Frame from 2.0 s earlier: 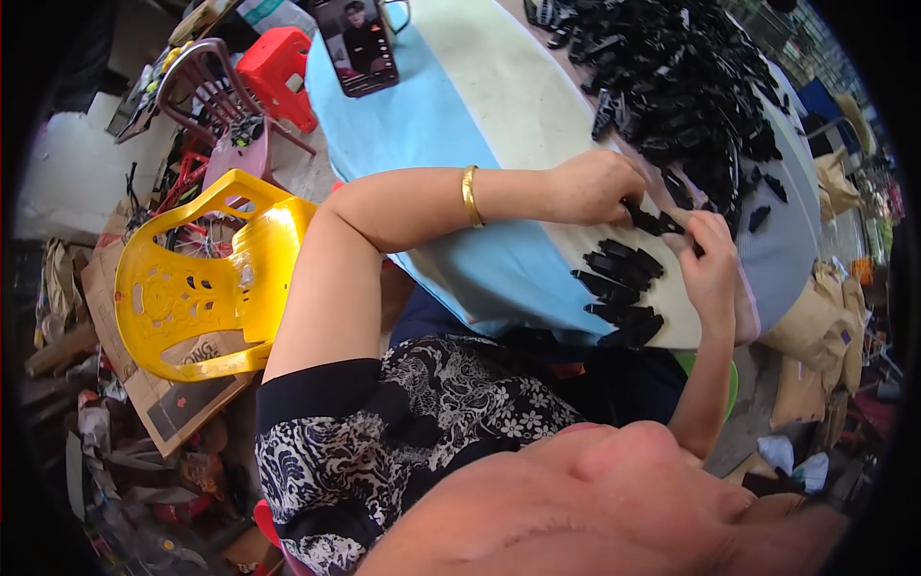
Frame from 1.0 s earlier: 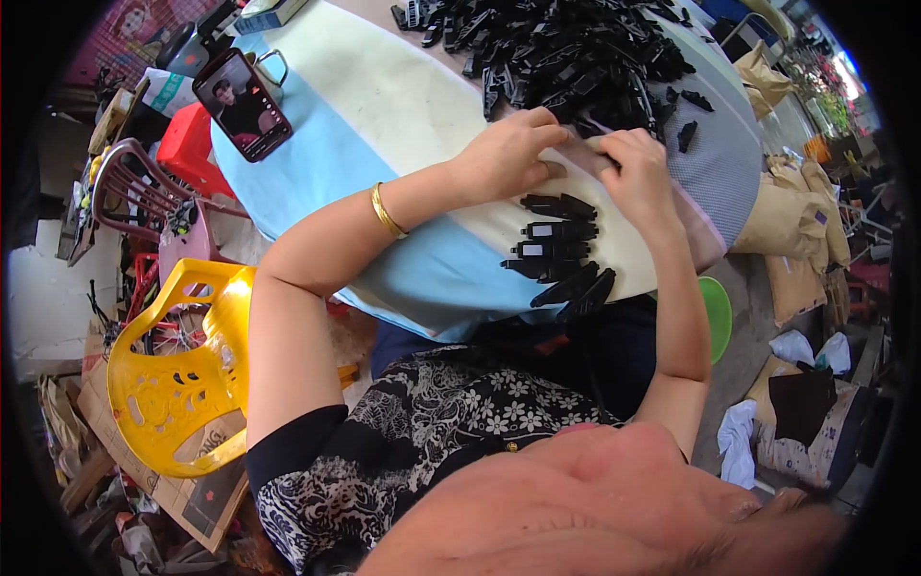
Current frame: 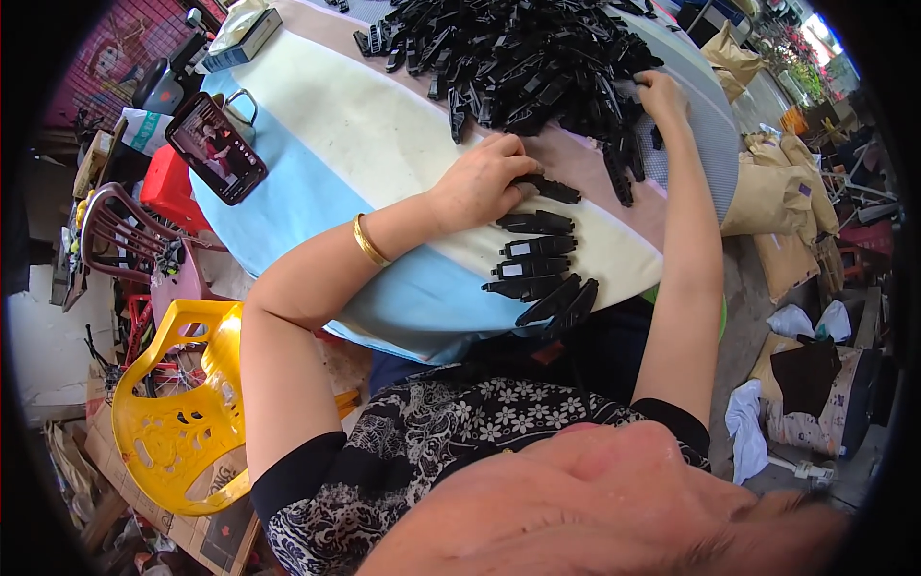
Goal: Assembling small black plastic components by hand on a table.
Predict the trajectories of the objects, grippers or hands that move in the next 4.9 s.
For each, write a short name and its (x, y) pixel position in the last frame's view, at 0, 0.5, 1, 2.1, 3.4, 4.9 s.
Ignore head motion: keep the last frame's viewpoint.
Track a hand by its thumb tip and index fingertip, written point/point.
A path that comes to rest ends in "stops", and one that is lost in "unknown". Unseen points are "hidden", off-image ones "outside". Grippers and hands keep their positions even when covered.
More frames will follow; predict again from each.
black plastic component: (550, 189) (538, 180) (549, 187) (539, 232) stops
left hand: (520, 193)/(530, 172) (518, 187)/(528, 166) (523, 190)/(526, 172) (514, 156)/(520, 135) (496, 168)/(511, 153) (513, 212)/(513, 195)
right hand: (633, 82)/(635, 75) (566, 195)/(561, 179) (596, 196)/(586, 183) (595, 107)/(586, 85) (564, 188)/(579, 171) (623, 189)/(630, 162)

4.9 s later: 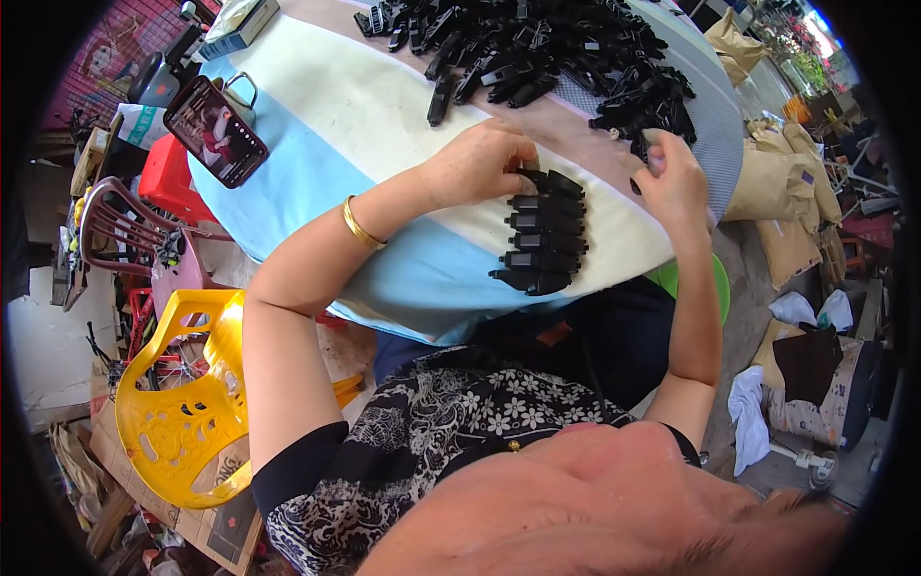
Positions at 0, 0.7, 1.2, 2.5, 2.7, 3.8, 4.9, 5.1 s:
black plastic component: (553, 183) (543, 168) (534, 165) (510, 137) (529, 154) (525, 173) stops
black plastic component: hidden hidden hidden hidden hidden (545, 102) (529, 123) (529, 148)
left hand: (522, 189)/(522, 172) (525, 175)/(531, 151) (521, 173)/(527, 153) (497, 150)/(498, 133) (507, 167)/(504, 150) (525, 112)/(523, 101) (515, 138)/(511, 125) (512, 155)/(505, 142)
right hand: (633, 169)/(640, 142) (542, 88)/(526, 65) (550, 80)/(539, 61) (541, 142)/(524, 128) (537, 116)/(526, 104) (558, 108)/(543, 89) (555, 128)/(551, 117) (538, 133)/(545, 122)

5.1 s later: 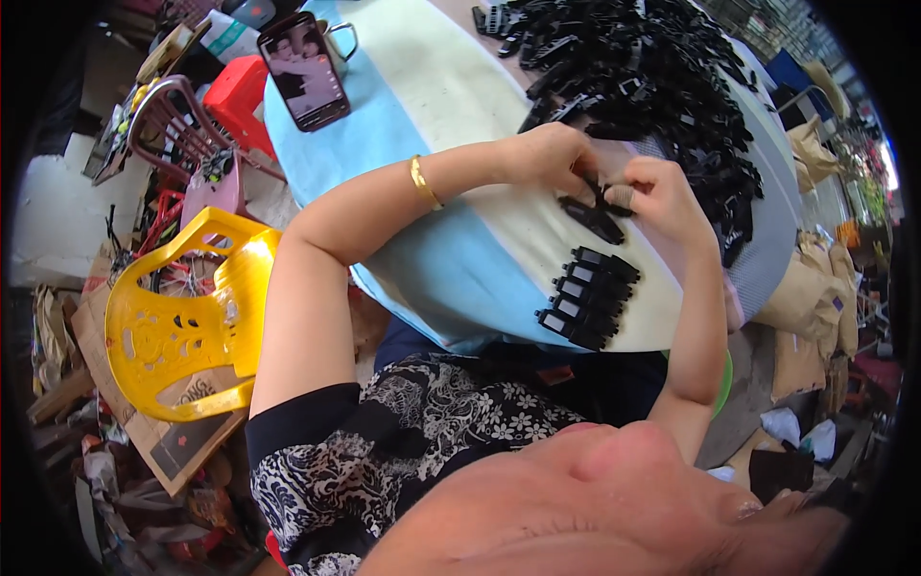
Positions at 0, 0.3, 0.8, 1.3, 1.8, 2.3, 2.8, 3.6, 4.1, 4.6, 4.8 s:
black plastic component: hidden hidden (611, 155) (611, 155) (621, 159) (608, 193) stops
black plastic component: hidden hidden hidden hidden hidden hidden hidden (573, 150) (587, 155) (608, 165) (602, 165)
black plastic component: hidden hidden hidden hidden hidden hidden (628, 119) (618, 139) stops
left hand: (585, 198)/(582, 183) (591, 143)/(607, 126) (594, 164)/(603, 155) (585, 158)/(595, 145) (592, 158)/(599, 149) (598, 147)/(607, 124) (594, 128)/(605, 111) (565, 136)/(587, 137) (569, 154)/(581, 147) (581, 165)/(587, 151) (585, 173)/(585, 155)
right hand: (616, 187)/(624, 178) (701, 138)/(703, 125) (693, 132)/(691, 118) (649, 177)/(643, 156) (639, 175)/(632, 156) (649, 143)/(657, 126) (654, 139)/(660, 134) (645, 165)/(647, 162) (626, 191)/(625, 171) (634, 181)/(627, 168) (623, 177)/(616, 164)

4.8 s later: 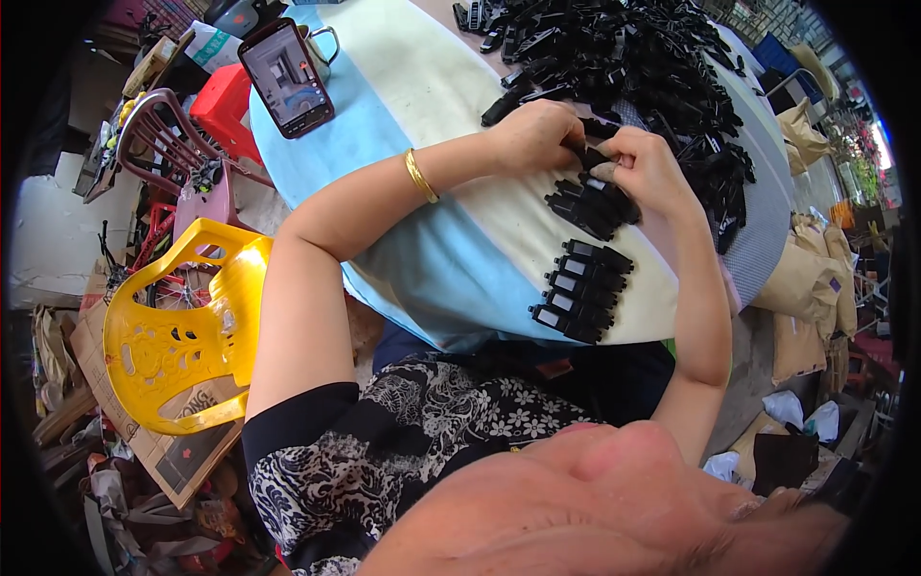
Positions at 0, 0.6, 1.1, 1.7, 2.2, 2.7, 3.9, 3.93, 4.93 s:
black plastic component: (602, 128) (597, 132) (590, 144) (594, 172) (594, 172) (594, 172) hidden hidden hidden
black plastic component: hidden hidden hidden (576, 136) (594, 143) (595, 146) (583, 175) stops
left hand: (573, 166)/(573, 148) (581, 144)/(588, 128) (579, 153)/(591, 132) (565, 129)/(585, 119) (574, 149)/(576, 136) (575, 156)/(576, 142) (553, 144)/(550, 130) (555, 145)/(553, 132) (564, 150)/(564, 136)
right hand: (612, 168)/(604, 155) (609, 126)/(614, 121) (623, 135)/(623, 104) (625, 161)/(623, 144) (619, 159)/(614, 142) (614, 155)/(611, 141) (602, 120)/(598, 83) (601, 127)/(596, 92) (597, 154)/(596, 140)

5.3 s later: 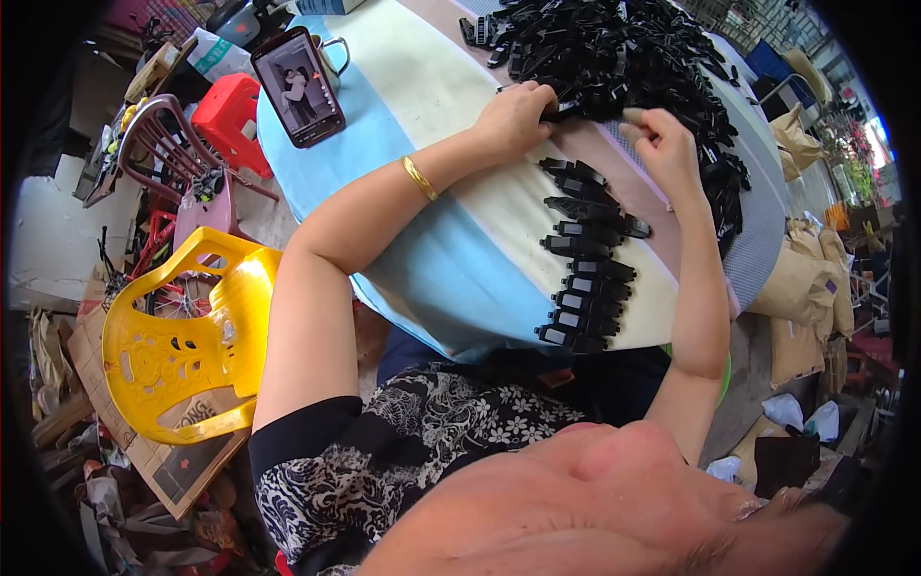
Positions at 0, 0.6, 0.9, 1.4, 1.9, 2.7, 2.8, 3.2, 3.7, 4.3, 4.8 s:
black plastic component: (558, 109) (574, 150) (568, 146) (558, 139) (576, 151) (582, 179) stops
black plastic component: hidden hidden hidden hidden hidden hidden hidden hidden (563, 140) (578, 150) (584, 154)
left hand: (548, 126)/(550, 107) (557, 159)/(570, 142) (551, 149)/(563, 137) (538, 130)/(555, 122) (551, 155)/(555, 137) (556, 137)/(557, 122) (544, 116)/(544, 99) (539, 129)/(538, 106) (544, 136)/(554, 124) (554, 153)/(560, 137) (557, 153)/(557, 141)
right hand: (625, 132)/(626, 118) (585, 82)/(584, 64) (603, 132)/(598, 114) (591, 161)/(587, 156) (607, 158)/(604, 146) (586, 105)/(586, 99) (586, 105)/(586, 100) (598, 120)/(596, 110) (608, 146)/(605, 139) (605, 158)/(601, 140) (621, 160)/(613, 145)

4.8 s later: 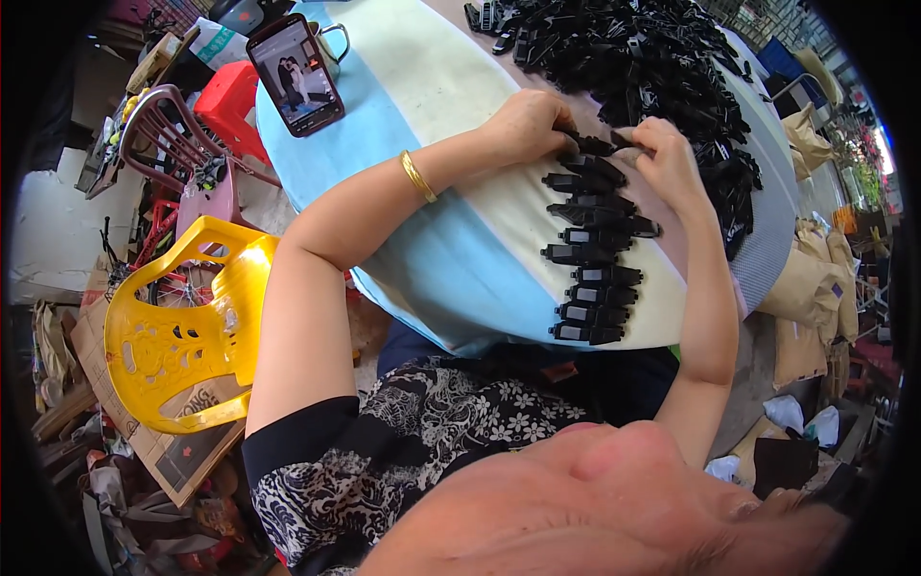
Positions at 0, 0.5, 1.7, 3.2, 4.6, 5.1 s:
black plastic component: (593, 145) (594, 150) (584, 171) (584, 171) hidden hidden
black plastic component: hidden hidden (559, 105) (598, 151) (592, 168) (592, 168)
left hand: (565, 143)/(565, 131) (579, 160)/(572, 143) (541, 106)/(525, 100) (580, 158)/(577, 142) (583, 109)/(572, 103) (566, 126)/(591, 117)
right hand: (632, 152)/(624, 136) (608, 164)/(604, 148) (620, 160)/(619, 147) (619, 159)/(609, 144) (621, 159)/(611, 136) (624, 150)/(617, 130)

